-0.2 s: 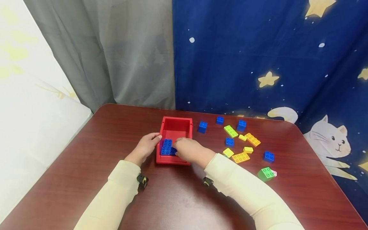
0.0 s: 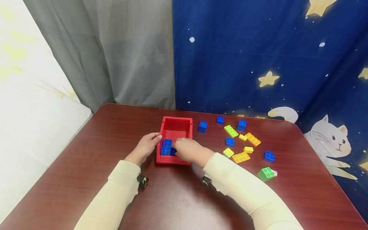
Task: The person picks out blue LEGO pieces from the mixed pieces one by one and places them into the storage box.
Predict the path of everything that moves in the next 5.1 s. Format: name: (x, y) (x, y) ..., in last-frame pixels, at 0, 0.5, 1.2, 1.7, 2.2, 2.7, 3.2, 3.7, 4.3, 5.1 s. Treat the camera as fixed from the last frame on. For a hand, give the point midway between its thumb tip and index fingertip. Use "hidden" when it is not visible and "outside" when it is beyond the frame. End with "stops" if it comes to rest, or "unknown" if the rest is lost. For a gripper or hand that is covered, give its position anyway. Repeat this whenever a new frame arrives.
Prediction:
right hand: (171, 152) (170, 153) (169, 153) (169, 153) (169, 154) (169, 155) (170, 154) (171, 149) (189, 147) (222, 139)

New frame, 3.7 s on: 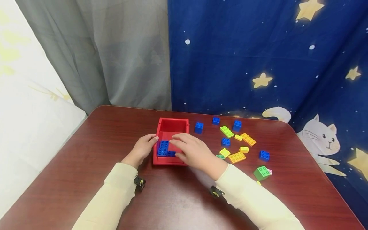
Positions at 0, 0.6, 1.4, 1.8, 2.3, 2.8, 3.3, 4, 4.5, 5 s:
right hand: (169, 150) (186, 148) (219, 139) (234, 140) (250, 146) (255, 152) (259, 155) stops

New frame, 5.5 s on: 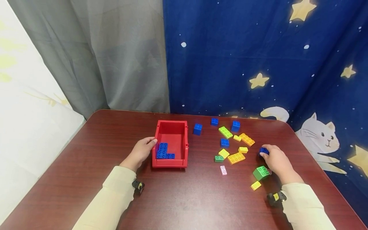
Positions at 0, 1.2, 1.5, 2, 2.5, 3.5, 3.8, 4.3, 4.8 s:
blue square LEGO brick: (265, 151) (248, 143) (239, 143) (221, 144) (209, 146) (185, 149) (180, 148) (174, 147) (171, 146)
right hand: (259, 151) (243, 143) (234, 143) (215, 145) (204, 148) (179, 151) (173, 149) (168, 148) (165, 147)

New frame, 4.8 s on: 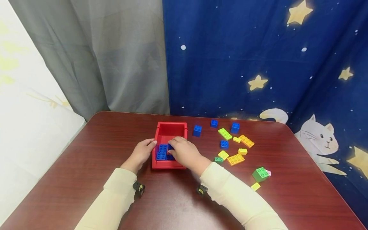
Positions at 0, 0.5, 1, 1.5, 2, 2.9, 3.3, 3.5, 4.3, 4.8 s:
right hand: (165, 148) (164, 151) (164, 151) (164, 152) (164, 154) (163, 156) (163, 157) (163, 157) (159, 154) (165, 149)

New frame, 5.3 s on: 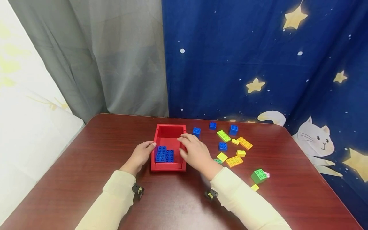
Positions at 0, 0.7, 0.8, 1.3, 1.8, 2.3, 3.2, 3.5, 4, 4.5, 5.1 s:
blue square LEGO brick: (223, 146) hidden hidden hidden (220, 146) (220, 146) (219, 144) (217, 143) (206, 142) (194, 142) (178, 150)
right hand: (175, 145) (201, 140) (204, 140) (214, 144) (217, 147) (217, 146) (215, 145) (212, 144) (200, 141) (189, 143) (173, 151)

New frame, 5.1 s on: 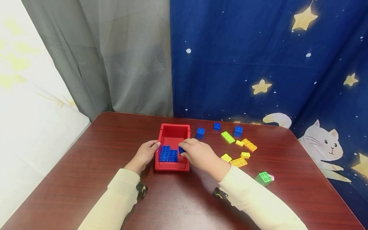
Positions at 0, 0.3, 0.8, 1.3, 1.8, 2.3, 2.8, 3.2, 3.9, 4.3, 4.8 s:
right hand: (177, 151) (175, 153) (174, 156) (175, 161) stops

